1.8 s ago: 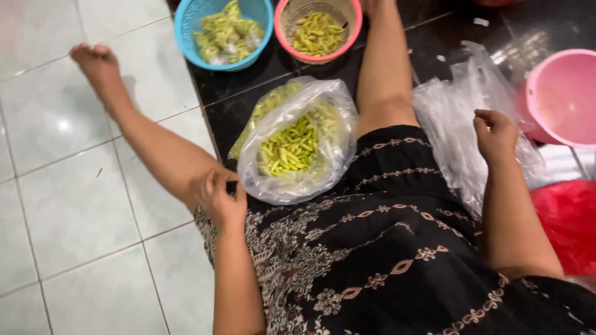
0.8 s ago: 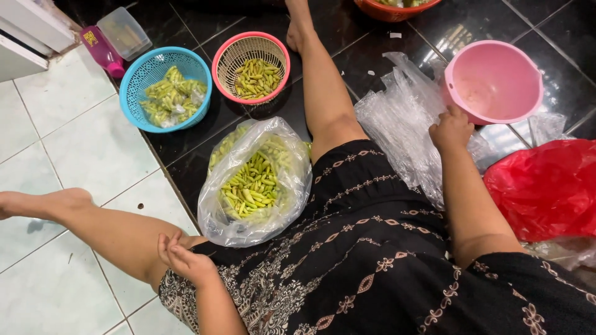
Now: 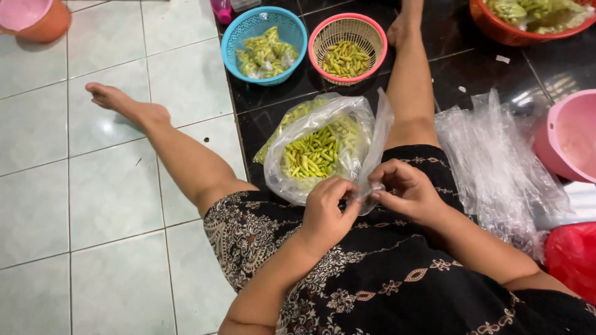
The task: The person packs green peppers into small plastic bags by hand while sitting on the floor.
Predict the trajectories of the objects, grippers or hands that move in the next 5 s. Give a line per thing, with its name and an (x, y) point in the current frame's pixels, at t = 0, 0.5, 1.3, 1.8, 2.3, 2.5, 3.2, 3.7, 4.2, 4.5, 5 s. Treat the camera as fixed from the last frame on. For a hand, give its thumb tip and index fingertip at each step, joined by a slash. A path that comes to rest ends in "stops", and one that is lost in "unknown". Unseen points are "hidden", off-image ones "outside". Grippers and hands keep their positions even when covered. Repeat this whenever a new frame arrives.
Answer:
small clear plastic bag: (375, 149) (355, 178) (328, 183) (307, 166) (305, 170) (308, 159) (274, 156) (275, 154) (257, 154) (292, 158) (301, 161)
large clear bag of green peppers: (315, 149) (315, 149) (315, 149) (315, 149) (315, 149) (315, 149) (300, 136) (307, 151) (298, 151) (303, 145) (303, 145)
left hand: (363, 195)/(357, 192) (358, 215)/(361, 209) (360, 211)/(343, 200) (305, 184)/(302, 184) (314, 190)/(309, 187) (323, 189)/(322, 190) (267, 172)/(268, 157) (264, 175)/(262, 160) (249, 187)/(245, 170) (285, 183)/(285, 167) (296, 185)/(298, 171)
right hand: (371, 196)/(371, 180) (383, 184)/(380, 180) (351, 205)/(354, 199) (336, 228)/(327, 222) (338, 205)/(326, 193) (342, 199)/(332, 179) (342, 145)/(339, 149) (307, 158)/(311, 158) (310, 177)/(296, 142) (302, 159)/(288, 135) (325, 152)/(309, 136)

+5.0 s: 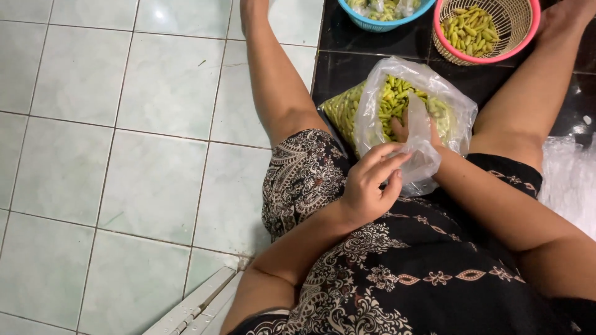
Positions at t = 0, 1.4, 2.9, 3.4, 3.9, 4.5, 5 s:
small clear plastic bag: (418, 144) (427, 130) (399, 143) (408, 141) (438, 141) (430, 136) (426, 130)
handful of green peppers: hidden hidden (431, 141) (451, 135) (472, 122) (460, 124) hidden
left hand: (398, 166)/(410, 153) (406, 152)/(413, 136) (379, 159)/(388, 137) (395, 155)/(401, 132) (433, 148)/(432, 129) (433, 145)/(429, 123) (423, 141)/(421, 114)
right hand: (402, 137)/(392, 114) (412, 150)/(417, 145) (445, 122)/(429, 121) (474, 116)/(450, 113) (501, 110)/(485, 98) (489, 109)/(496, 91) (507, 114)/(483, 98)

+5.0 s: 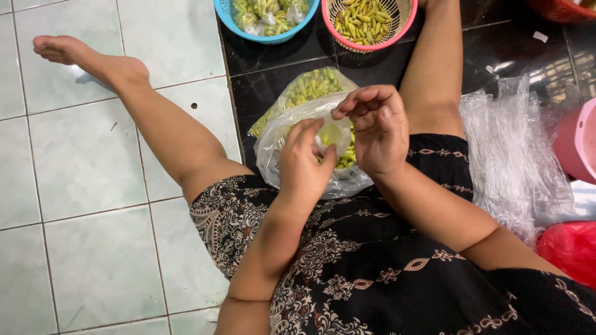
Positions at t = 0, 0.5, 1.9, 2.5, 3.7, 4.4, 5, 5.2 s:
small clear plastic bag: (332, 136) (302, 134) (305, 134) (294, 135) (294, 141) (293, 142) (297, 144) (300, 145)
large clear bag of green peppers: (314, 132) (336, 123) (333, 129) (320, 139) (310, 140) stops
left hand: (332, 147)/(322, 122) (297, 147)/(286, 120) (302, 147)/(290, 121) (287, 147)/(279, 122) (287, 157)/(278, 131) (287, 158)/(277, 132) (289, 159)/(281, 134) (294, 159)/(286, 133)
right hand: (388, 108)/(367, 95) (359, 96)/(357, 65) (366, 109)/(408, 61) (363, 119)/(366, 122) (327, 160)/(318, 129) (333, 150)/(322, 137) (339, 115)/(340, 118) (351, 106)/(340, 115)

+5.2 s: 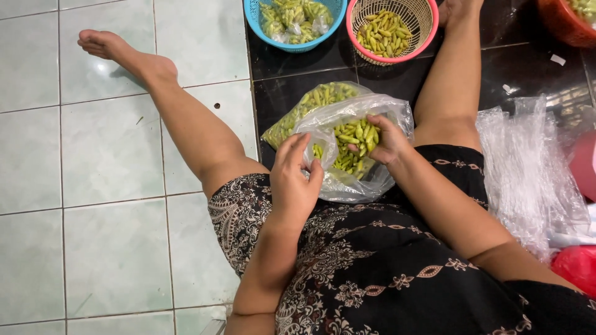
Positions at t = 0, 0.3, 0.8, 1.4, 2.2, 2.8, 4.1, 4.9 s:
small clear plastic bag: (320, 148) (324, 148) (332, 148) (361, 149) (362, 148) (350, 154) (318, 144) (305, 145)
handful of green peppers: (361, 136) (361, 136) (376, 139) (391, 125) (393, 122) (381, 131) hidden hidden
left hand: (313, 161)/(308, 135) (322, 163)/(312, 136) (327, 160)/(320, 136) (364, 160)/(353, 132) (361, 161)/(357, 134) (354, 159)/(352, 133) (302, 155)/(297, 123) (287, 160)/(281, 130)
right hand: (370, 114)/(358, 122) (378, 110)/(356, 120) (399, 114)/(374, 112) (420, 103)/(406, 90) (418, 102)/(410, 91) (405, 112)/(396, 104) (364, 132)/(360, 140) (338, 163)/(320, 143)

